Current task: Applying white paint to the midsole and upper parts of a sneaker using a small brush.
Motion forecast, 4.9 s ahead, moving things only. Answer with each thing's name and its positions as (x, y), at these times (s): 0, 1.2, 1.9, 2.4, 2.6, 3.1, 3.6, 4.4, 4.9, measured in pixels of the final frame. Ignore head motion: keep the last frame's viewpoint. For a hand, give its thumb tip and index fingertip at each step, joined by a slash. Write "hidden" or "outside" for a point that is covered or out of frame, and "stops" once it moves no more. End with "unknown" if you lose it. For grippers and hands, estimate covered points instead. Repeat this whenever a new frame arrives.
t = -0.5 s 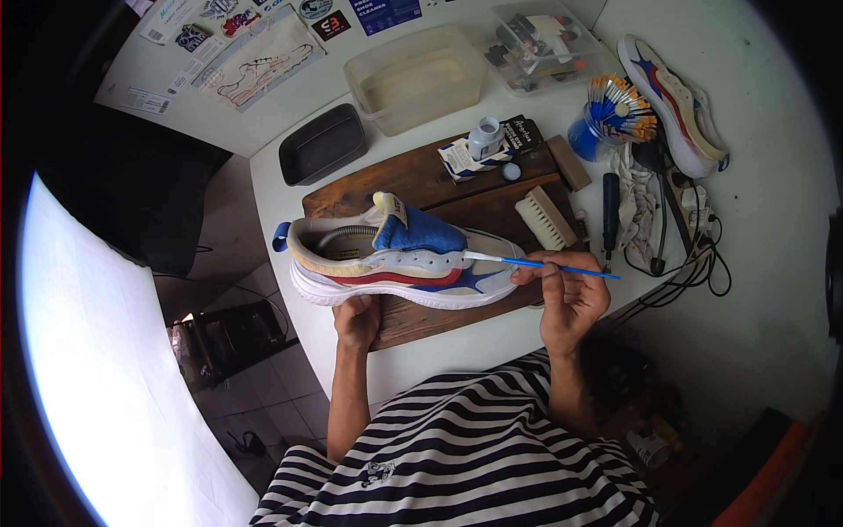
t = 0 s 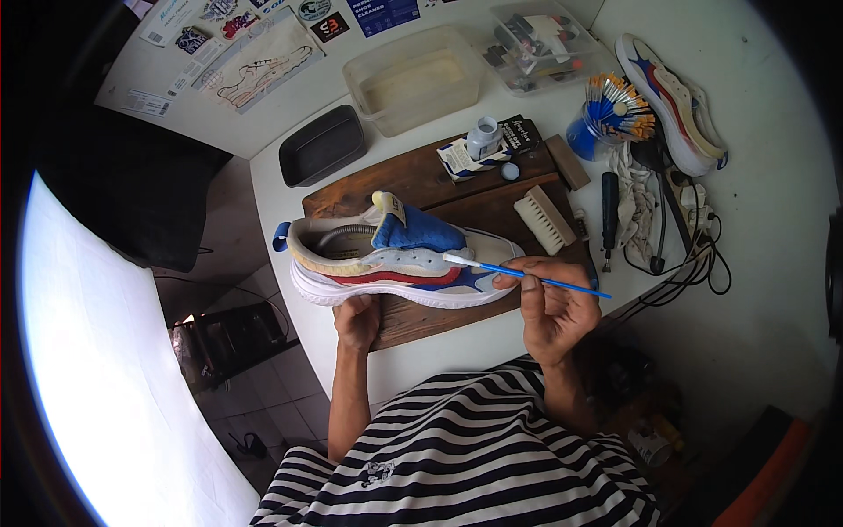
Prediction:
small blue paintbrush: (527, 275) (539, 274) (532, 274) (534, 269) (543, 268) (581, 143) (500, 93) (529, 104) (571, 115)
right hand: (521, 280)/(531, 265) (534, 277)/(542, 265) (531, 276)/(537, 264) (536, 271)/(541, 259) (543, 270)/(549, 257) (567, 144)/(570, 138) (493, 99)/(503, 104) (517, 112)/(523, 105) (560, 120)/(562, 113)

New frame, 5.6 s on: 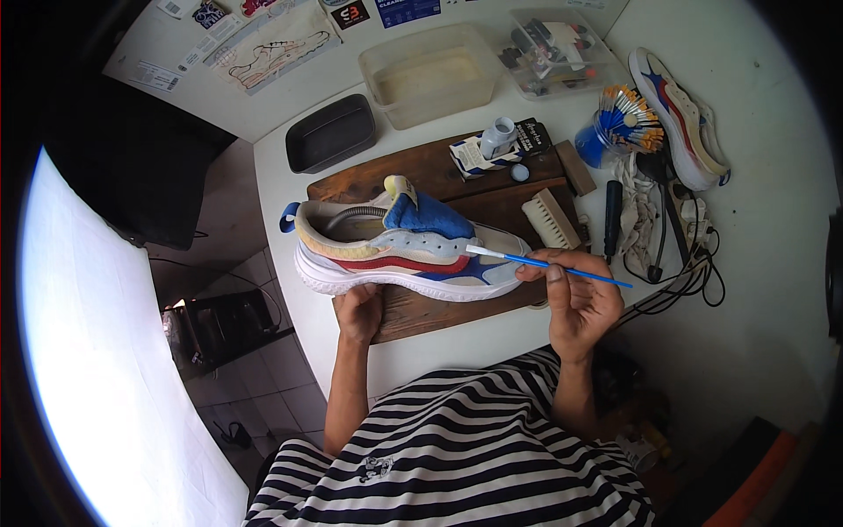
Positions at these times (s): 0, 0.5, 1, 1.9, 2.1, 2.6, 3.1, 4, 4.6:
small blue paintbrush: (548, 266) (541, 267) (542, 269) (548, 271) (542, 270) (549, 269) (531, 278) (549, 275) (603, 179)
right hand: (552, 269)/(554, 253) (539, 273)/(541, 257) (543, 271)/(545, 258) (545, 272)/(550, 258) (540, 270)/(546, 258) (543, 269)/(551, 256) (523, 280)/(531, 267) (542, 276)/(551, 261) (604, 182)/(604, 170)

